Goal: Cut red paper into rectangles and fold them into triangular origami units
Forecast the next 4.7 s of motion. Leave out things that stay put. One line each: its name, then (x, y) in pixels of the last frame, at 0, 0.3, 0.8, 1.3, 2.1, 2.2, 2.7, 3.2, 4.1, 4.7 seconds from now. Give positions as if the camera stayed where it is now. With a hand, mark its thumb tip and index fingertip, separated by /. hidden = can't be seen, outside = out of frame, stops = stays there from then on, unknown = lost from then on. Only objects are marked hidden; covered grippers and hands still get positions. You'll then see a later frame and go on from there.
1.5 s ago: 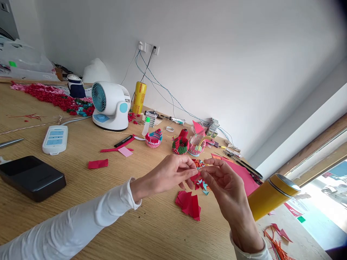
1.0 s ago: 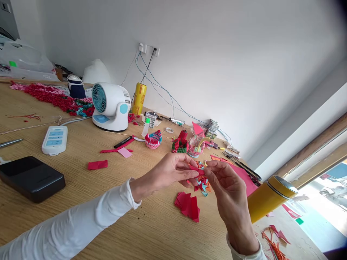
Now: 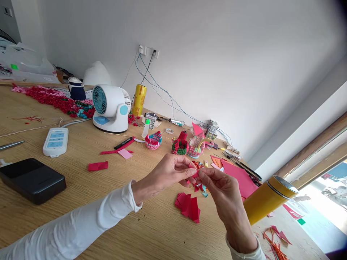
right hand: (199, 173)/(195, 175) (200, 175)/(197, 180) (201, 176)/(198, 184) (204, 172)/(201, 178) (196, 175)/(195, 170) (197, 174)/(196, 169) (199, 171)/(195, 172) (198, 170)/(195, 175) (195, 173)/(190, 174) (196, 172)/(191, 174)

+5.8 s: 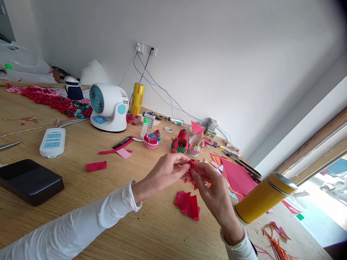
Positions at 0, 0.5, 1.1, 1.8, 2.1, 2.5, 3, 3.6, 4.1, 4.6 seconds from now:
left hand: (193, 166)/(194, 166) (193, 166)/(195, 166) (195, 174)/(195, 167) (197, 174)/(197, 166) (196, 175)/(197, 167) (196, 175)/(197, 168) (194, 174)/(197, 168) (195, 171)/(193, 170) (195, 169)/(197, 169) (197, 169)/(198, 170)
right hand: (192, 172)/(189, 167) (193, 172)/(191, 167) (193, 170)/(190, 167) (191, 171)/(193, 167) (192, 170)/(193, 167) (192, 170)/(193, 169) (193, 170)/(193, 170) (194, 172)/(190, 169) (198, 170)/(195, 168) (198, 167)/(195, 168)

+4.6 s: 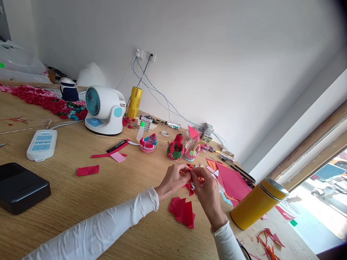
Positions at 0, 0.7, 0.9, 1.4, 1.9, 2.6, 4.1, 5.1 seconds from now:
left hand: (193, 174)/(194, 175) (192, 173)/(196, 173) (192, 175)/(197, 174) (193, 166)/(191, 167) (201, 174)/(195, 172) (197, 172)/(196, 171) (202, 166)/(198, 172) (204, 173)/(202, 174)
right hand: (193, 172)/(191, 173) (192, 171)/(191, 172) (194, 172)/(192, 171) (195, 172)/(194, 167) stops

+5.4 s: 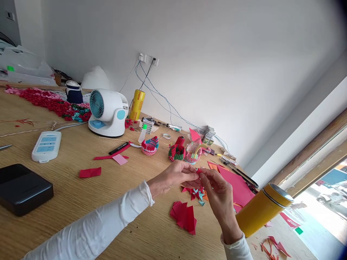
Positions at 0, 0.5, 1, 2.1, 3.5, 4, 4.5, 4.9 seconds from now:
small folded red paper unit: (198, 173) (201, 174) (203, 175) (185, 200) (171, 183) (170, 184) (174, 185) (176, 190)
left hand: (206, 177)/(201, 177) (207, 173)/(203, 178) (206, 178)/(203, 177) (184, 201)/(182, 202) (171, 185)/(168, 188) (170, 185)/(168, 188) (173, 186)/(172, 187) (177, 191)/(175, 193)
right hand: (201, 176)/(198, 172) (204, 174)/(204, 173) (206, 176)/(204, 179) (188, 200)/(193, 215) unknown

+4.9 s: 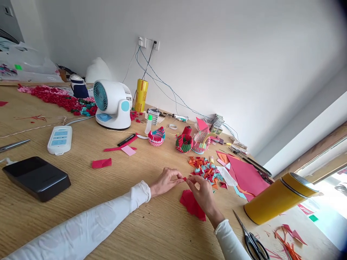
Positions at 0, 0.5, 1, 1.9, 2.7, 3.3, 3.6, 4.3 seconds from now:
red paper rectangle: hidden hidden hidden (196, 171) (194, 167) (204, 173) (209, 173) (208, 173)
left hand: (186, 180)/(184, 182) (186, 180)/(183, 186) (184, 177)/(182, 184) (197, 175)/(198, 178) (198, 165)/(196, 172) (209, 169)/(207, 182) (213, 173)/(210, 182) (209, 171)/(202, 185)
right hand: (187, 180)/(186, 185) (187, 183)/(187, 190) (229, 169)/(224, 167) (198, 173)/(196, 177) (198, 170)/(199, 168) (204, 164)/(202, 174) (208, 163)/(206, 171) (217, 161)/(213, 166)

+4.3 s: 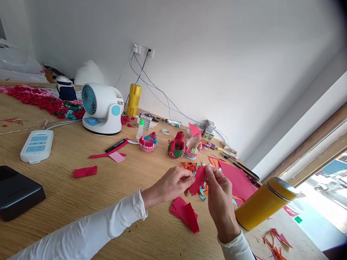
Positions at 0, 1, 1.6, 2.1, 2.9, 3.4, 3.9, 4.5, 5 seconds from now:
left hand: (199, 178)/(192, 192) (194, 173)/(193, 179) (197, 173)/(196, 180) (199, 172)/(196, 178) (194, 181)/(194, 171) (205, 188)/(201, 182) (207, 182)/(200, 185) (204, 176)/(200, 183) (203, 170)/(199, 176)
right hand: (207, 168)/(203, 172) (195, 174)/(196, 176) (197, 174)/(196, 173) (199, 176)/(195, 176) (200, 173)/(195, 180) (203, 172)/(200, 178) (203, 173)/(200, 178) (206, 171)/(201, 174) (206, 171)/(203, 168)

